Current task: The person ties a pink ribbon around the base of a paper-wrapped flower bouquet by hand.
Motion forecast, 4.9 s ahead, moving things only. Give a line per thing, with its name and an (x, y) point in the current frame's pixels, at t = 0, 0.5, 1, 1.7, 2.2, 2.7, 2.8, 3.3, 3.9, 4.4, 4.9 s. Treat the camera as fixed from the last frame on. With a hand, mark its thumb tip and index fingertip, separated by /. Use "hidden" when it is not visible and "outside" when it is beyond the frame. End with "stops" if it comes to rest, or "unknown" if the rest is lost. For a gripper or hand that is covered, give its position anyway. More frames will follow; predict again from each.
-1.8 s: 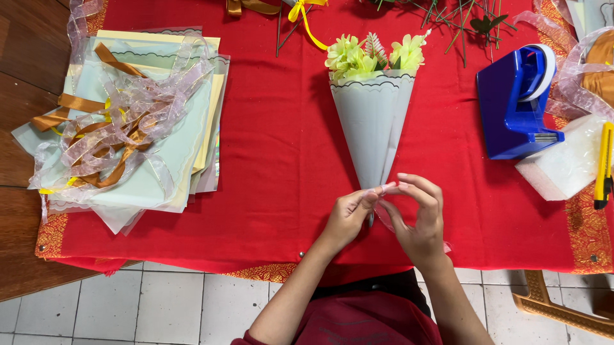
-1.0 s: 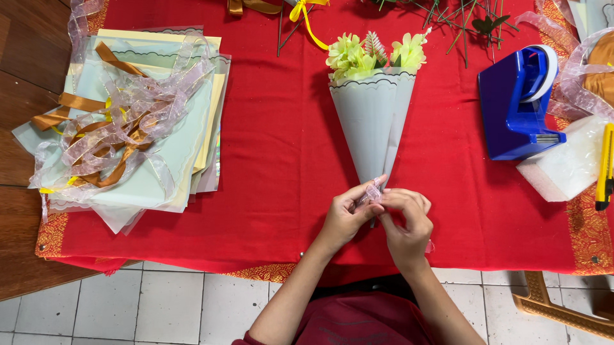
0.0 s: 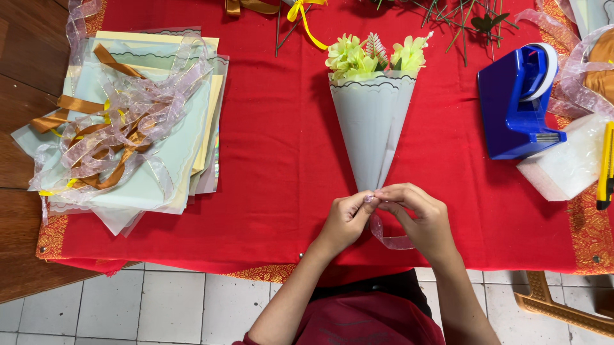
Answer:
left hand: (378, 200)/(380, 212) (380, 199)/(382, 208) (373, 193)/(359, 195) (373, 197)/(357, 198) (366, 194)/(359, 203) (371, 196)/(363, 202) (373, 195)/(364, 203) (371, 192)/(361, 201) (342, 200)/(338, 203) (345, 203)/(331, 192) (345, 207)/(333, 194)
right hand: (379, 204)/(379, 197) (384, 201)/(386, 206) (380, 201)/(381, 208) (372, 209)/(377, 197) (372, 207)/(373, 203) (372, 197)/(378, 209) (376, 198)/(381, 214) (380, 202)/(383, 201) (406, 192)/(406, 196) (410, 193)/(411, 185) (405, 216)/(398, 215)

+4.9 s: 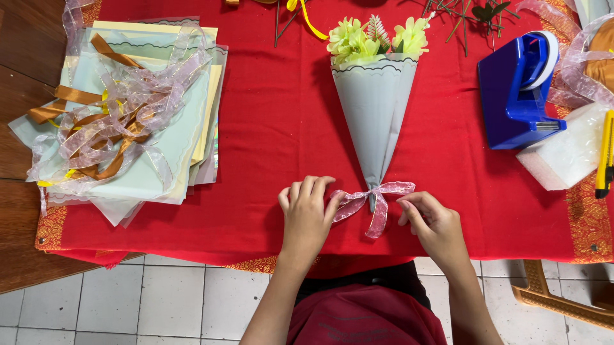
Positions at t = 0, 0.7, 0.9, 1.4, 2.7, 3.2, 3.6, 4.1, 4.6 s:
left hand: (344, 195)/(333, 183) (339, 229)/(326, 210) (342, 236)/(334, 219) (363, 228)/(354, 228) (340, 202)/(341, 189) (379, 194)/(388, 181) (382, 191)/(381, 179) (388, 186)/(385, 161) (350, 200)/(350, 190)
right hand: (404, 205)/(397, 203) (383, 226)/(387, 248) (375, 246)/(383, 263) (418, 188)/(422, 181) (402, 187)/(404, 168) (389, 202)/(389, 184) (404, 187)/(403, 170) (414, 179)/(422, 164) (422, 177)/(427, 168)

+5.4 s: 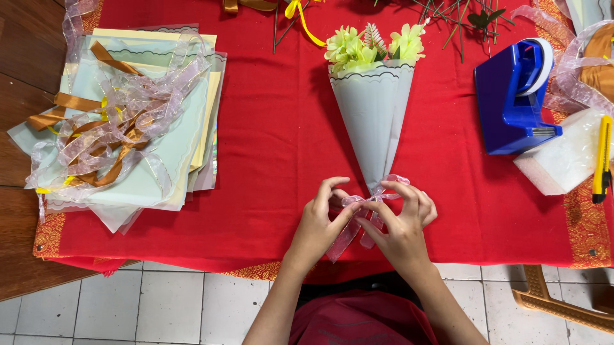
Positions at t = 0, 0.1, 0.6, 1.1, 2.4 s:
left hand: (358, 206)/(350, 181) (358, 206)/(349, 181) (359, 213)/(349, 181) (350, 210)/(347, 190) (342, 212)/(340, 191)
right hand: (357, 214)/(366, 205) (358, 211)/(366, 201) (364, 205)/(367, 205) (399, 195)/(399, 192) (413, 181)/(408, 170)

